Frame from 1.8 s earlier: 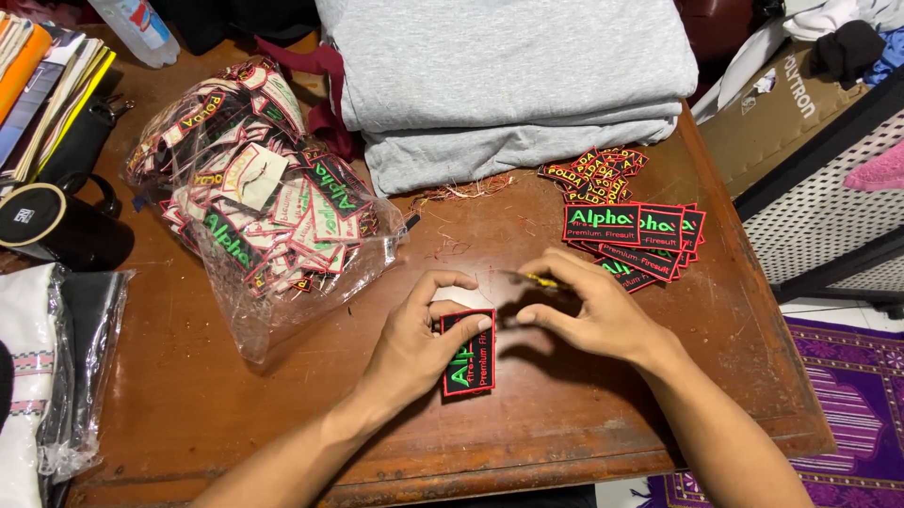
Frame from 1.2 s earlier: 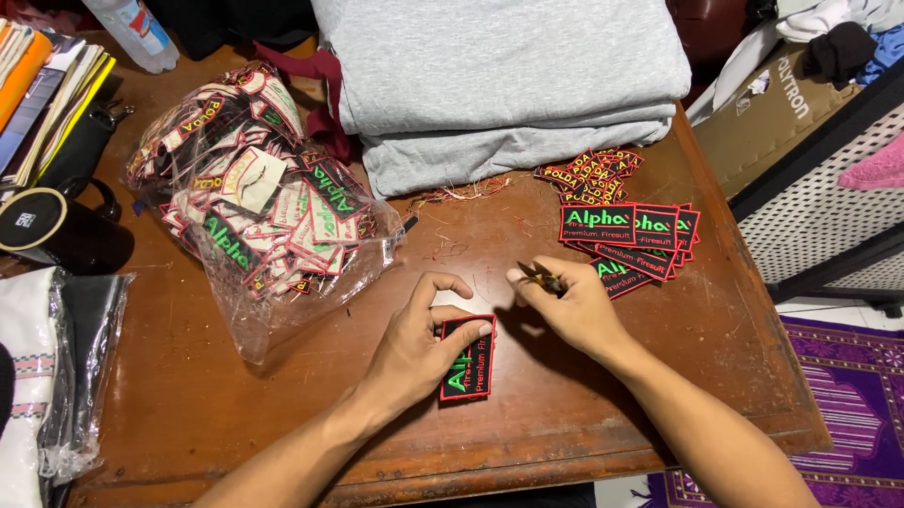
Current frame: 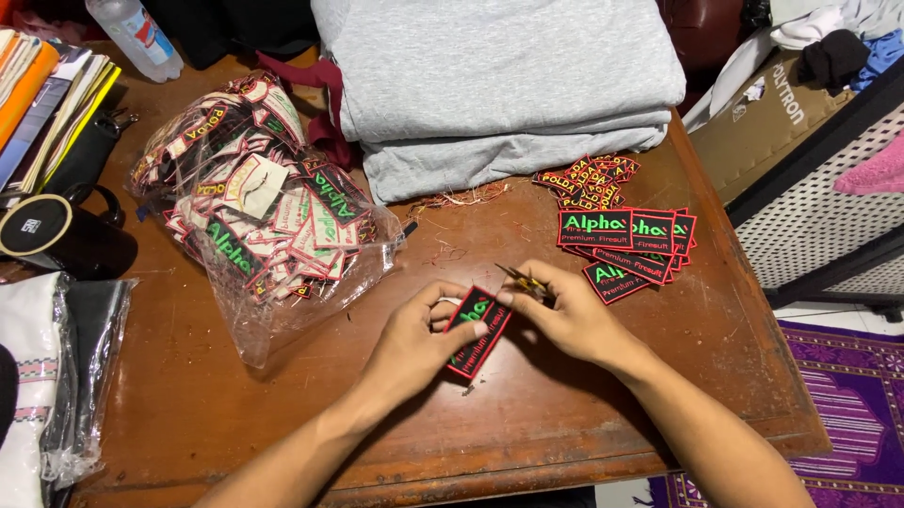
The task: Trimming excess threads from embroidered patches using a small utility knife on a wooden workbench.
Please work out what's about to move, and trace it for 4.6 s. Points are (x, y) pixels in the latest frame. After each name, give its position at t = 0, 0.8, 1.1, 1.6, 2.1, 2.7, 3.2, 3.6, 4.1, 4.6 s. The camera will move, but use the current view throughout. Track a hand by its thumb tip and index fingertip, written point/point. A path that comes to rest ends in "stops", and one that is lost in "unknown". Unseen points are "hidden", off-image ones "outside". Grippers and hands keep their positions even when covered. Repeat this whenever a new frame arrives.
black and red Alpha patch: (473, 333) (454, 317) (456, 320) (461, 327) (454, 321) (457, 327) (459, 336) (460, 342) (459, 335) (465, 345)
yellow-handled thread snips: (531, 285) (526, 272) (516, 282) (505, 288) (522, 279) (520, 286) (522, 290) (515, 297) (557, 268) (535, 294)
left hand: (487, 331)/(476, 299) (458, 298)/(461, 288) (460, 298)/(464, 288) (466, 305)/(471, 297) (456, 301)/(466, 291) (461, 305)/(473, 295) (461, 311)/(477, 305) (463, 315)/(481, 313) (461, 310)/(477, 305) (471, 322)/(487, 325)
right hand: (501, 304)/(502, 302) (517, 284)/(507, 255) (507, 294)/(496, 267) (501, 298)/(490, 274) (511, 290)/(505, 259) (513, 298)/(511, 276) (520, 302)/(517, 282) (515, 307)/(508, 288) (530, 285)/(530, 251) (502, 304)/(500, 299)

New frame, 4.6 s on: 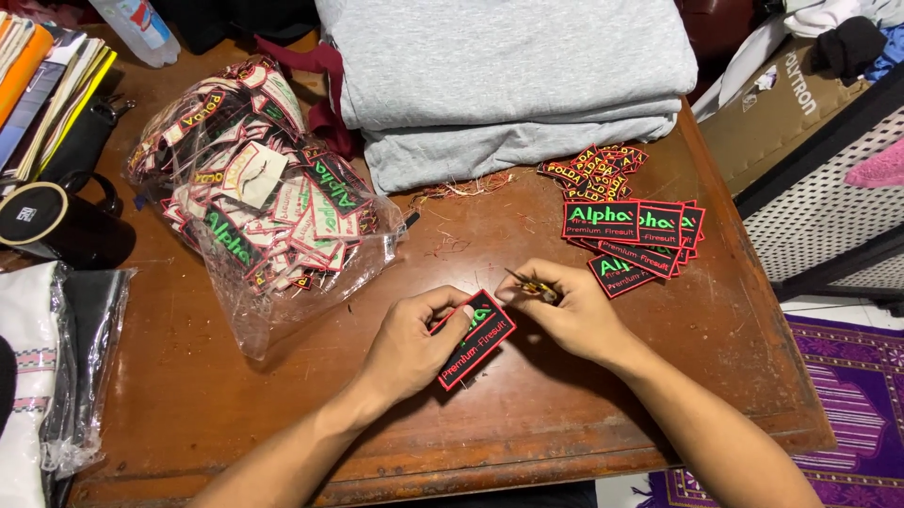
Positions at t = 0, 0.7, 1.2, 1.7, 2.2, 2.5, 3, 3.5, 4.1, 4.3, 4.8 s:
black and red Alpha patch: (466, 340) (463, 324) (470, 326) (475, 327) (476, 326) (467, 319) (459, 306) stops
yellow-handled thread snips: (538, 288) (547, 269) (537, 282) (519, 301) (520, 308) (550, 274) (526, 270) stops
left hand: (473, 317)/(489, 320) (469, 294)/(483, 288) (484, 310)/(485, 300) (484, 310)/(489, 301) (479, 309)/(488, 301) (470, 303)/(480, 294) (456, 291)/(467, 278) (458, 292)/(471, 281) stops
right hand: (505, 298)/(503, 293) (514, 296)/(515, 264) (504, 289)/(502, 295) (498, 315)/(487, 294) (504, 299)/(499, 290) (534, 284)/(530, 258) (527, 282)/(506, 254) (528, 284)/(506, 262) stops

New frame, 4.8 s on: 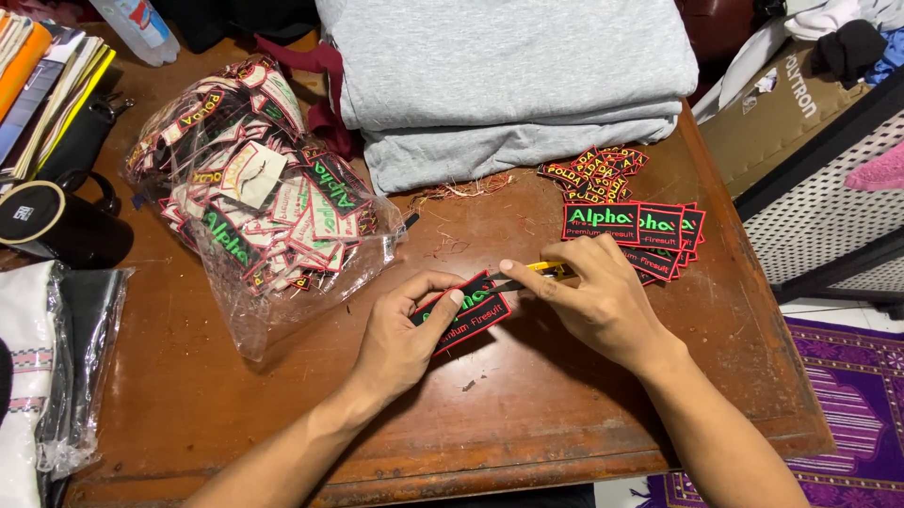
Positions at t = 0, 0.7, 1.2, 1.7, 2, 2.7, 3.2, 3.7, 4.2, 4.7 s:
right hand: (529, 284)/(506, 268) (522, 294)/(499, 272) (528, 297)/(513, 267) (528, 291)/(516, 267) (523, 296)/(509, 272) (521, 297)/(508, 278) (521, 298)/(508, 280) (517, 295)/(506, 281) (516, 299)/(506, 280) (514, 302)/(505, 285)

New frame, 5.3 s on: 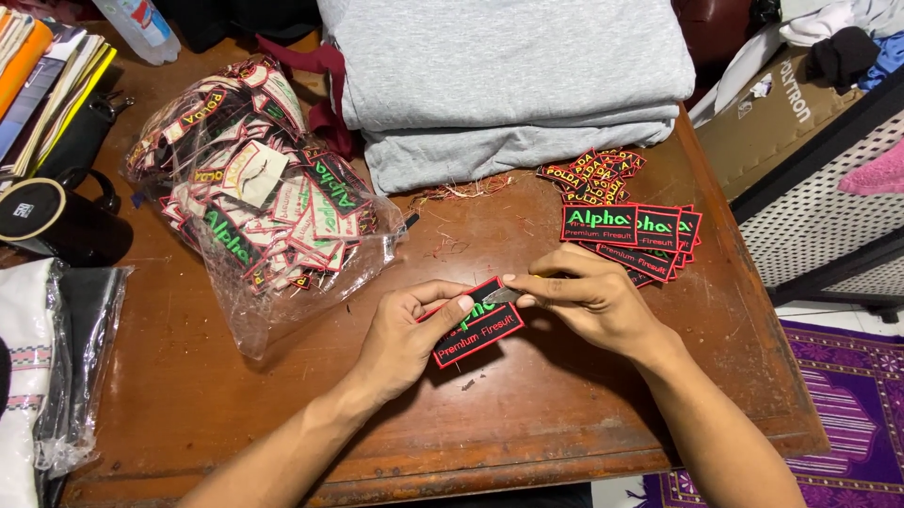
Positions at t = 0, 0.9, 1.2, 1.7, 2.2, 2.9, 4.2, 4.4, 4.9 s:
yellow-handled thread snips: (527, 291) (528, 290) (528, 290) (527, 290) (543, 259) (525, 280) (527, 272) (524, 293) (522, 288)
left hand: (469, 304)/(483, 295) (471, 306)/(484, 298) (474, 306)/(486, 298) (473, 306)/(484, 300) (462, 296)/(473, 288) (462, 295)/(473, 286) (456, 294)/(473, 287) (452, 290)/(474, 287) (451, 287)/(471, 282)
right hand: (518, 303)/(508, 286) (520, 304)/(509, 288) (520, 304)/(509, 289) (516, 303)/(506, 289) (533, 270)/(523, 252) (518, 291)/(507, 275) (520, 285)/(510, 265) (515, 310)/(501, 299) (517, 302)/(506, 284)

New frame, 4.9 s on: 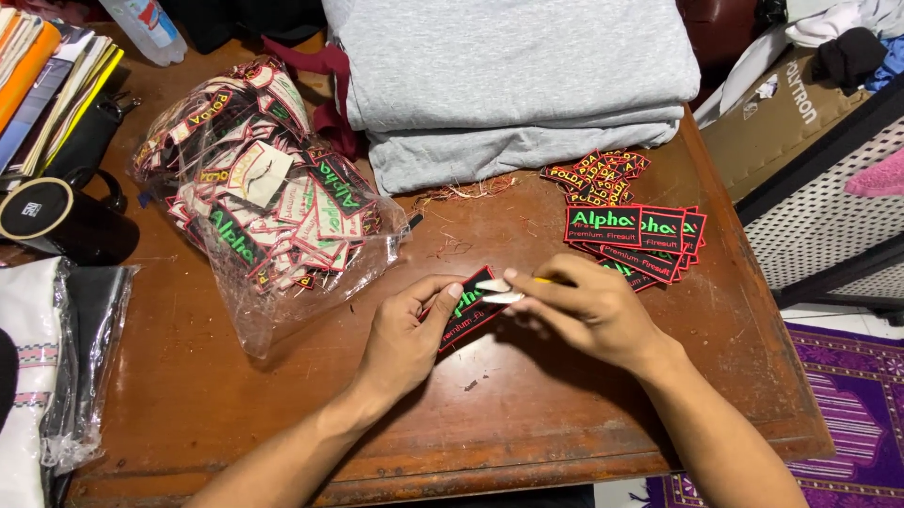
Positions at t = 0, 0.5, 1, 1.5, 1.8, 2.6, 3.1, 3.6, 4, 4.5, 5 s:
black and red Alpha patch: (463, 310) (463, 311) (447, 309) (473, 402) (461, 384) (432, 360) (442, 376) (461, 388) (441, 326) (441, 285) (441, 290)
yellow-handled thread snips: (525, 289) (532, 364) (553, 329) (533, 314) (507, 312) (504, 283) (510, 307) (496, 309) (517, 268) (522, 256) (518, 259)
left hand: (454, 288)/(474, 283) (458, 289)/(478, 283) (447, 283)/(464, 292) (515, 350)/(497, 351) (477, 313)/(486, 315) (430, 269)/(456, 280) (453, 295)/(470, 301) (493, 325)/(498, 295) (434, 266)/(455, 281) (452, 284)/(447, 264) (448, 282)/(446, 270)
right hand: (520, 303)/(509, 285) (511, 329)/(532, 340) (574, 237)/(562, 278) (573, 228)/(547, 274) (541, 243)/(522, 287) (505, 297)/(494, 274) (522, 301)/(506, 300) (510, 299)/(497, 309) (514, 277)/(497, 264) (519, 266)/(513, 242) (515, 275)/(513, 248)

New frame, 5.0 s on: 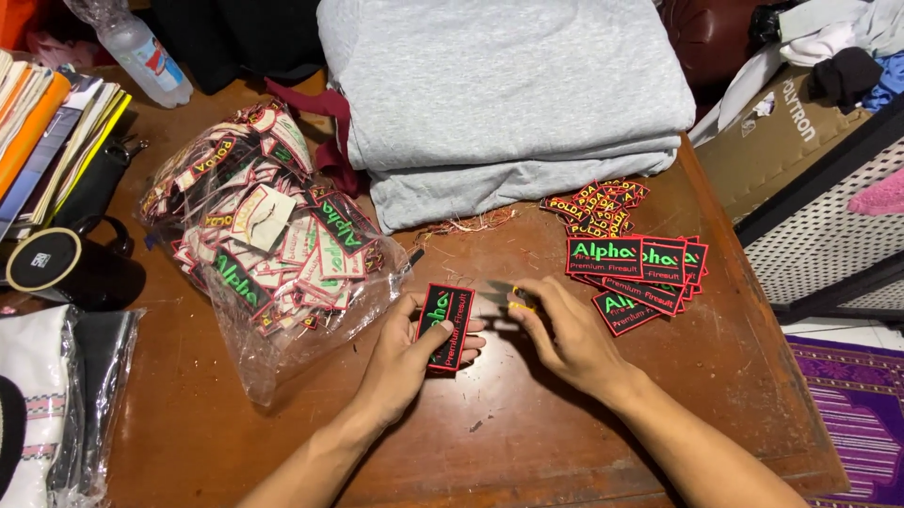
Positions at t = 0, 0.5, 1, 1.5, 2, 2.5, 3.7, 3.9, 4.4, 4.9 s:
yellow-handled thread snips: (520, 298) (514, 304) (520, 306) (521, 315) (520, 316) (519, 313) (526, 316) stops
left hand: (451, 321)/(448, 309) (450, 319)/(458, 308) (459, 324)/(459, 336) (454, 313)/(472, 317) (461, 320)/(471, 329) (458, 317)/(476, 334) (462, 323)/(475, 326) (464, 326)/(477, 327) stops
right hand: (517, 314)/(514, 287) (512, 319)/(507, 290) (519, 323)/(513, 288) (523, 330)/(513, 297) (524, 328)/(512, 300) (520, 323)/(512, 297) (528, 330)/(516, 304) (529, 333)/(516, 308) (536, 334)/(522, 307) (543, 323)/(519, 303)

